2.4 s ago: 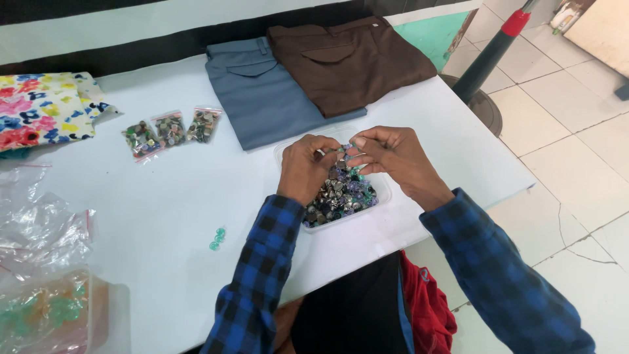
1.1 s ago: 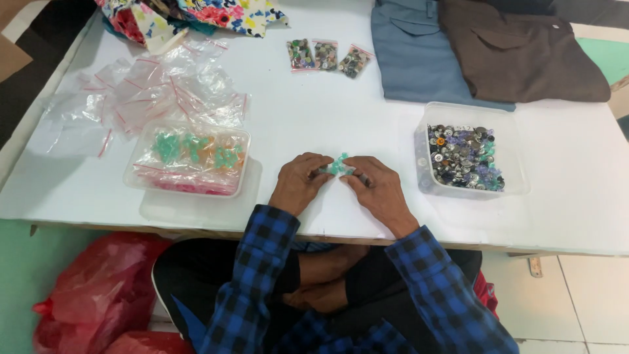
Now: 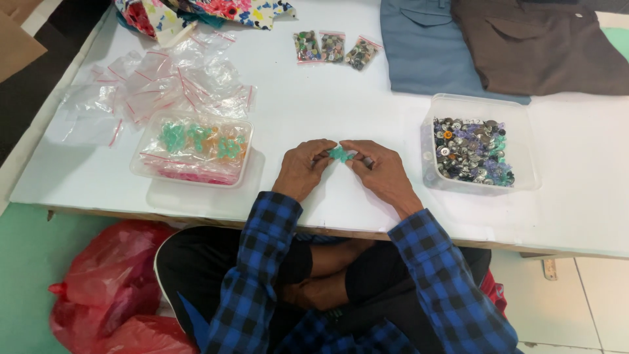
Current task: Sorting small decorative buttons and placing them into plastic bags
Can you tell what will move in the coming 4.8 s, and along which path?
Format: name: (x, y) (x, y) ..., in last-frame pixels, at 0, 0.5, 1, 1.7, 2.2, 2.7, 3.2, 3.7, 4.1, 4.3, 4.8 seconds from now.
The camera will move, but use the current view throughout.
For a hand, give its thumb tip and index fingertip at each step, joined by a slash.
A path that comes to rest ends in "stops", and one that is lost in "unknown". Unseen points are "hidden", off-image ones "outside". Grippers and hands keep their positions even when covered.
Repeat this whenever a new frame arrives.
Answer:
left hand: (327, 159)/(335, 144) (327, 161)/(333, 143) (331, 158)/(331, 137) (335, 161)/(334, 144) (342, 167)/(331, 134) (343, 164)/(345, 136) (350, 165)/(336, 125) (346, 173)/(342, 135) (450, 160)/(458, 151) (476, 151)/(486, 142) (481, 144)/(488, 136)
right hand: (351, 162)/(343, 143) (355, 161)/(345, 141) (351, 160)/(345, 136) (354, 159)/(349, 140) (353, 160)/(350, 137) (353, 160)/(349, 140) (354, 160)/(350, 138) (355, 161)/(355, 139) (505, 146)/(496, 147) (506, 148)/(505, 149) (518, 120)/(524, 127)

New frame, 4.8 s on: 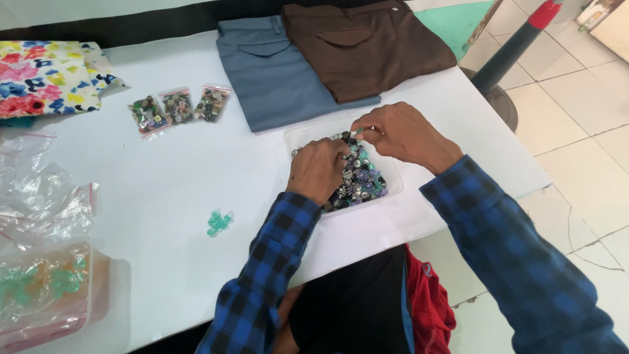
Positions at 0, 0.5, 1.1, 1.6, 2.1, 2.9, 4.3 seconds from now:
left hand: (342, 160)/(346, 150) (362, 154)/(363, 154) (356, 155)/(360, 157) (358, 141)/(369, 135) (204, 242)/(199, 237) (206, 245)/(194, 223) (134, 228)/(130, 221)
right hand: (357, 133)/(366, 137) (383, 138)/(379, 135) (378, 141)/(371, 134) (382, 127)/(378, 114) (221, 238)/(216, 235) (210, 242)/(202, 215) (88, 162)/(82, 162)

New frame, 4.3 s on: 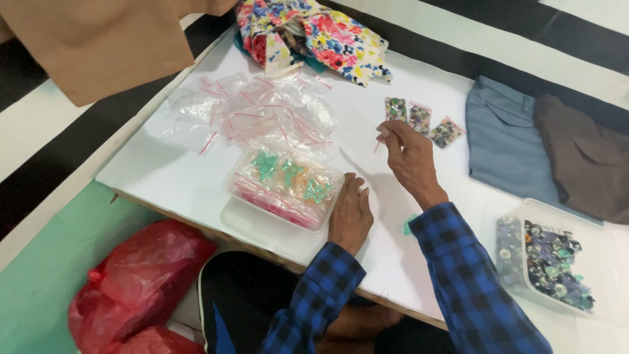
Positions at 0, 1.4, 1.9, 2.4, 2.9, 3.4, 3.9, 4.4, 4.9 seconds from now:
bunch of translucent green buttons: (408, 226) (408, 226) (408, 226) (408, 226) (408, 226) (408, 226) (408, 226) (415, 224) (442, 232)
small clear zip bag: (362, 149) (464, 204) (475, 241) (469, 260) (442, 239) (425, 243) (413, 240) (407, 236) (409, 234)
left hand: (365, 192)/(362, 184) (447, 207)/(451, 182) (442, 234)/(481, 240) (452, 263)/(458, 253) (433, 243)/(434, 242) (417, 234)/(418, 233) (412, 228)/(409, 225) (408, 223)/(412, 221) (409, 221)/(415, 218)
right hand: (385, 131)/(379, 128) (476, 218)/(477, 210) (495, 251)/(489, 248) (492, 275)/(484, 278) (466, 241)/(449, 245) (445, 232)/(433, 233) (438, 240)/(437, 216) (438, 233)/(431, 225) (451, 223)/(442, 213)

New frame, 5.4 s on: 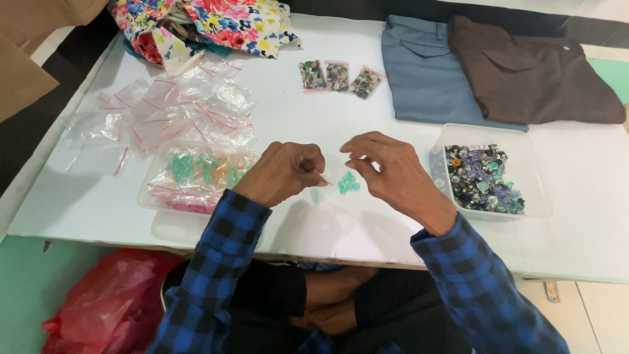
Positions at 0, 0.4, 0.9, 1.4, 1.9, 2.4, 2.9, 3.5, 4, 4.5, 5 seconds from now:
bunch of translucent green buttons: (348, 183) (346, 183) (343, 184) (344, 183) (344, 183) (345, 184) (313, 201) (313, 198) (310, 197) (315, 200) (322, 187)
small clear zip bag: (320, 193) (315, 193) (317, 195) (319, 195) (317, 194) (320, 196) (317, 196) (317, 193) (313, 192) (317, 194) (324, 176)
left hand: (318, 179)/(322, 174) (312, 180)/(316, 175) (315, 182)/(319, 176) (317, 183)/(320, 177) (311, 182)/(315, 177) (314, 182)/(318, 178) (317, 184)/(317, 177) (313, 183)/(315, 176) (310, 183)/(311, 176) (314, 185)/(314, 177) (332, 167)/(327, 154)
right hand: (349, 161)/(342, 149) (356, 182)/(349, 173) (356, 178)/(347, 175) (345, 174)/(336, 161) (358, 176)/(349, 165) (351, 185)/(345, 177) (358, 177)/(353, 160) (348, 173)/(342, 162) (349, 169)/(346, 160) (332, 174)/(317, 164) (336, 172)/(340, 127)

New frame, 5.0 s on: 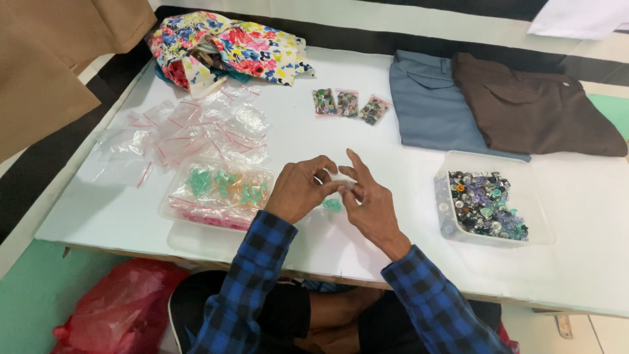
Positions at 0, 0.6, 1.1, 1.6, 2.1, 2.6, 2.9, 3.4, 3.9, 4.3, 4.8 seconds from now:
bunch of translucent green buttons: (332, 205) (338, 201) (338, 202) (332, 182) (333, 185) (254, 190) (250, 191) (254, 196) stops
small clear zip bag: (334, 195) (341, 188) (337, 189) (335, 166) (326, 184) (250, 197) (248, 202) stops
left hand: (342, 186)/(337, 174) (345, 162)/(335, 159) (337, 158)/(330, 160) (326, 150)/(319, 151) (298, 194)/(278, 182) (264, 214)/(249, 212) (270, 229)/(250, 211) (264, 228)/(252, 214) (261, 234)/(241, 216) (263, 235)/(244, 218) (273, 242)/(254, 221)
right hand: (345, 191)/(351, 150) (350, 167)/(350, 153) (346, 169)/(348, 151) (338, 179)/(335, 167) (337, 176)/(338, 163) (247, 173)/(244, 153) (253, 214)/(240, 191) (252, 217)/(239, 193) (253, 221)/(240, 191) (253, 221)/(241, 195) (268, 218)/(260, 184)

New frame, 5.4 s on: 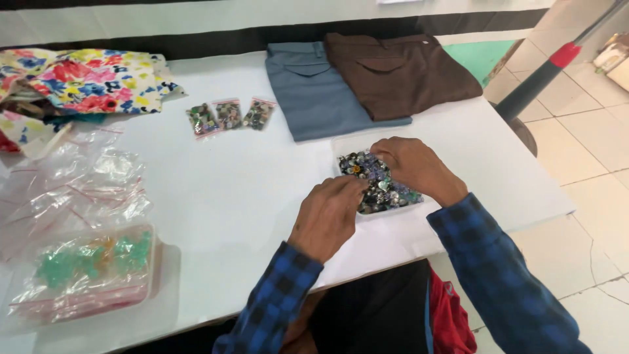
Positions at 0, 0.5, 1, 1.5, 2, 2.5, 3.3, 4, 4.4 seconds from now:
left hand: (358, 195)/(367, 183) (359, 177)/(362, 172) (370, 180)/(370, 177) (370, 171)/(373, 160) (379, 179)/(376, 165) (383, 175)/(377, 171) (379, 178)/(379, 170) (376, 180)/(369, 181) (374, 182)/(374, 178)
right hand: (380, 154)/(373, 152) (395, 165)/(385, 159) (388, 172)/(379, 170) (387, 176)/(380, 171) (388, 166)/(379, 160) (388, 169)/(376, 168) (392, 162)/(374, 150) (394, 182)/(396, 180) (409, 167)/(395, 171)

